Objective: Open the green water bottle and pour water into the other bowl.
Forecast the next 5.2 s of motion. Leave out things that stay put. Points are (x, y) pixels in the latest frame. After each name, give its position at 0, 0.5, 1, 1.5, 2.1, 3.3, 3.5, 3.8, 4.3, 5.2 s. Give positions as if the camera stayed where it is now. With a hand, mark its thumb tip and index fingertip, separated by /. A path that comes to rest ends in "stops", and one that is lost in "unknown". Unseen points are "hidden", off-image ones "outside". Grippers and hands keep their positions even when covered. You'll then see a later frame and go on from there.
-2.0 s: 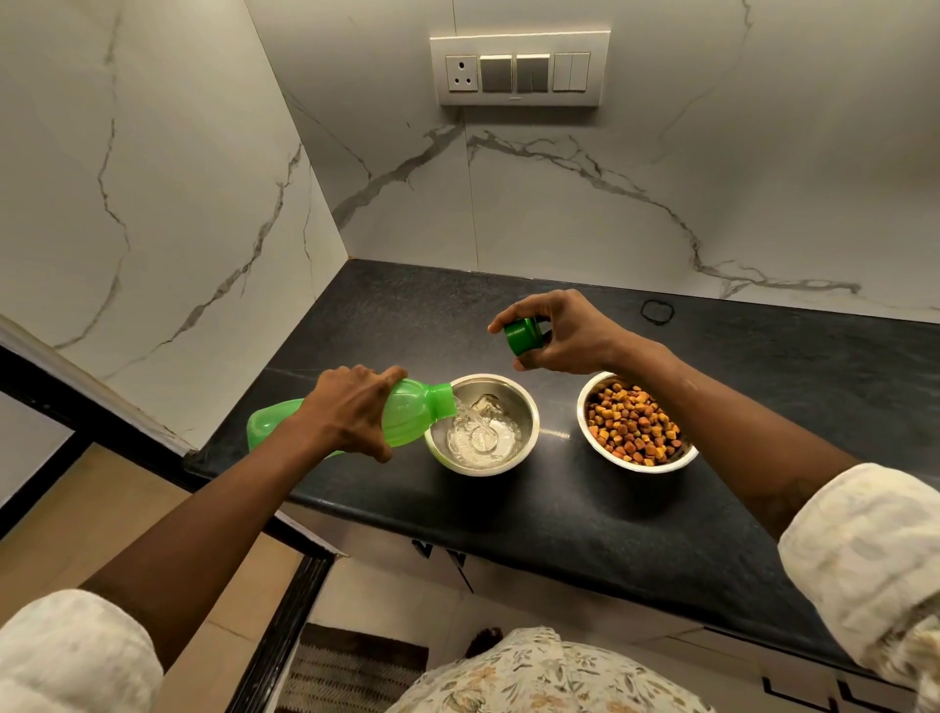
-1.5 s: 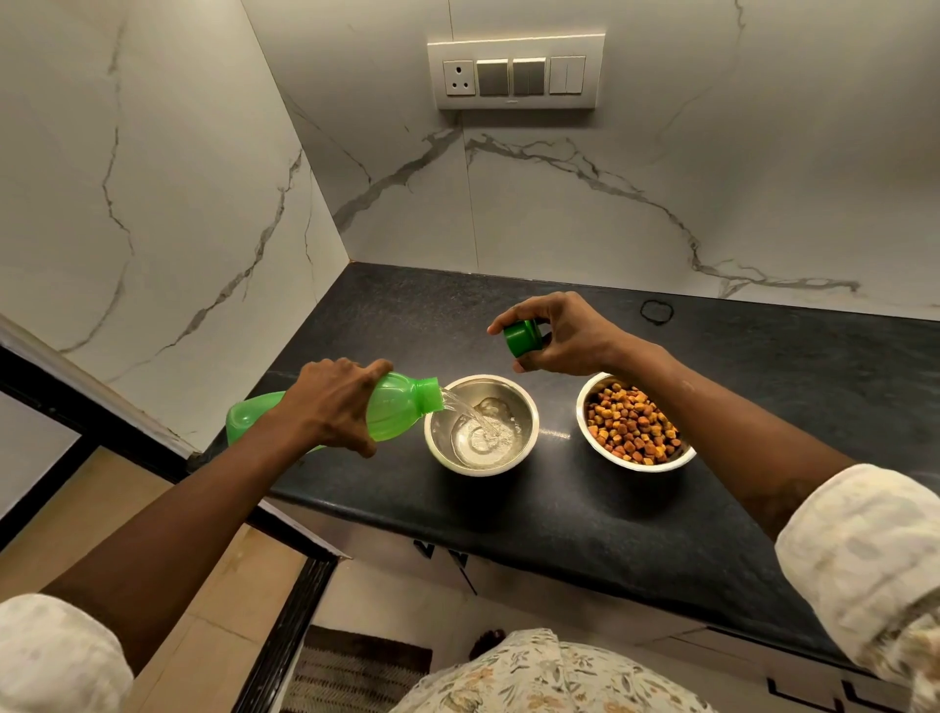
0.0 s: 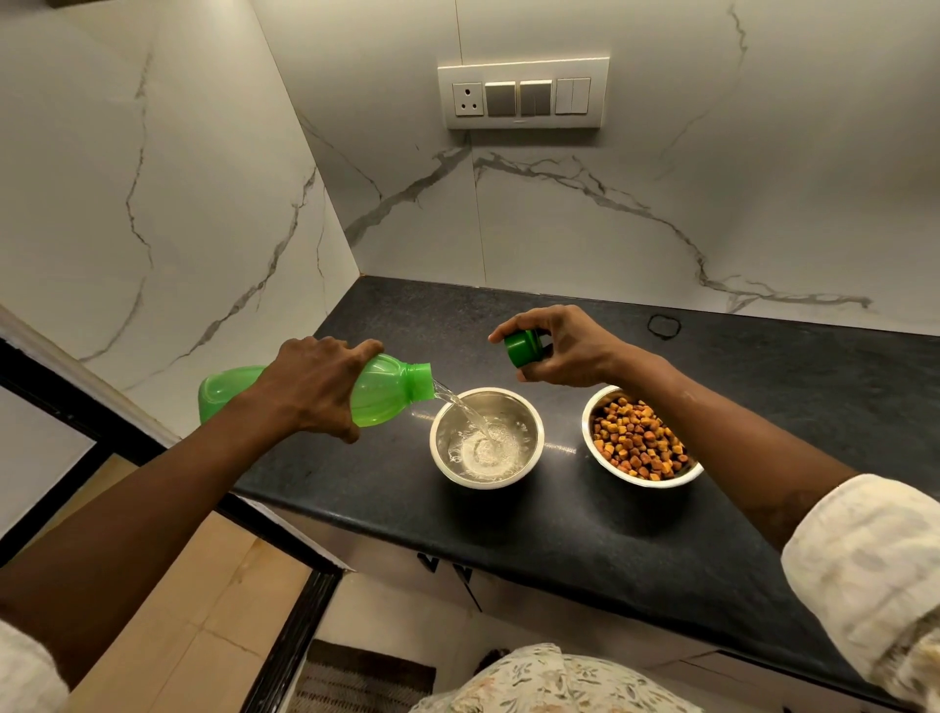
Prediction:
green water bottle: (316, 394) (309, 387) (313, 390) (414, 403) (481, 346) (582, 287) (613, 275) (650, 273) (682, 267) (679, 280)
green bottle cap: (524, 347) (525, 347) (522, 350) (497, 342) (545, 280) (633, 213) (658, 198) (689, 191) (699, 199) (705, 213)
left hand: (357, 440)/(373, 346) (354, 434)/(371, 335) (360, 433)/(374, 335) (449, 424)/(433, 339) (511, 365)/(507, 279) (616, 285)/(594, 214) (650, 271)/(621, 212) (688, 265)/(657, 215) (717, 265)/(683, 226) (702, 269)/(663, 211)
right hand: (524, 377)/(499, 340) (524, 376)/(501, 338) (520, 380)/(511, 332) (496, 366)/(484, 317) (504, 265)/(550, 291) (611, 191)/(637, 178) (636, 211)/(664, 175) (665, 208)/(694, 180) (675, 213)/(705, 184) (690, 231)/(742, 189)

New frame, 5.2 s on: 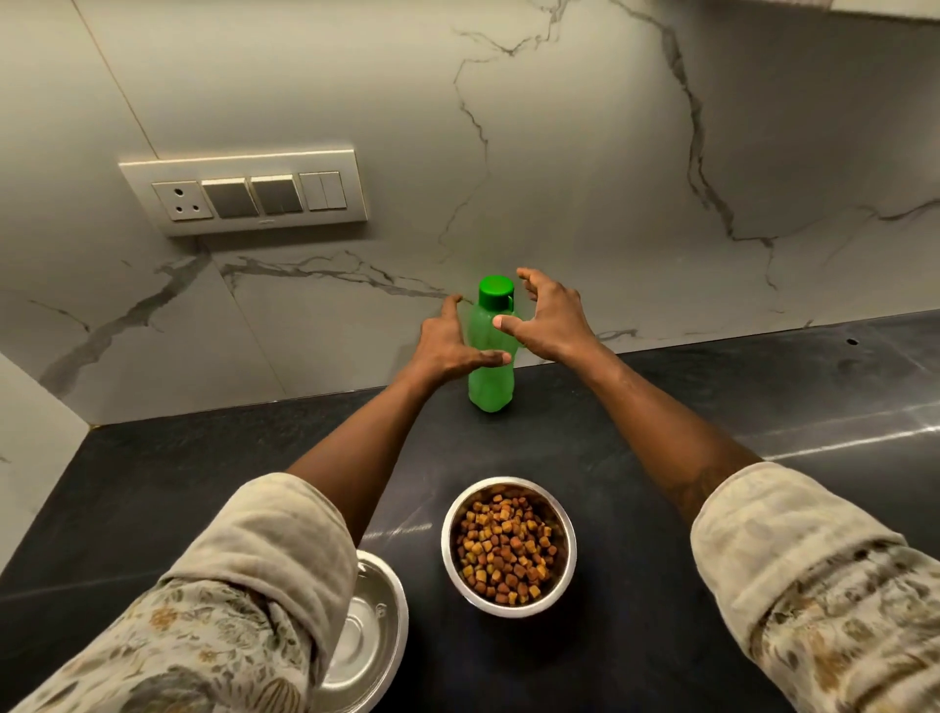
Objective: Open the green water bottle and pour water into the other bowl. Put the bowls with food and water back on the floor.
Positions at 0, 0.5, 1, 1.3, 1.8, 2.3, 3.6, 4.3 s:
brown cabinet door with instruction sheet: (886, 7) (886, 7) (886, 7) (886, 7) outside outside outside outside
left hand: (511, 353)/(457, 296) (507, 410)/(456, 322) (688, 626)/(559, 441) unknown
right hand: (490, 322)/(522, 270) (499, 382)/(548, 310) (639, 603)/(715, 436) outside unknown

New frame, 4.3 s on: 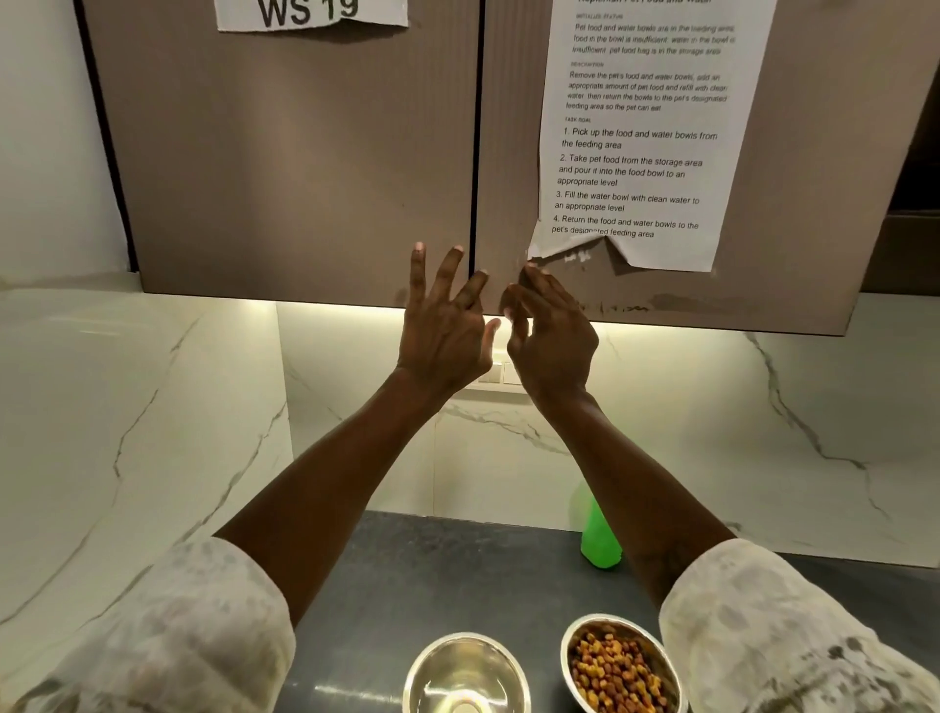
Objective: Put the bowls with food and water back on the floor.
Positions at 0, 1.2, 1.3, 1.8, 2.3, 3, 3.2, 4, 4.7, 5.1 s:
steel water bowl: (466, 687) (466, 687) (466, 687) (459, 701) outside outside outside hidden outside outside
steel bowl of kibble: (621, 672) (621, 672) (621, 672) (620, 674) (535, 690) outside outside outside outside outside
brown cabinet door with instruction sheet: (687, 162) (652, 310) (652, 310) hidden hidden hidden hidden hidden hidden hidden
left hand: (499, 323)/(473, 311) (441, 626)/(412, 608) (433, 668)/(404, 663) outside outside outside unknown
right hand: (516, 307)/(510, 299) (607, 588)/(606, 567) (628, 614)/(630, 589) (675, 709)/(678, 689) outside/(585, 688) outside outside outside outside outside

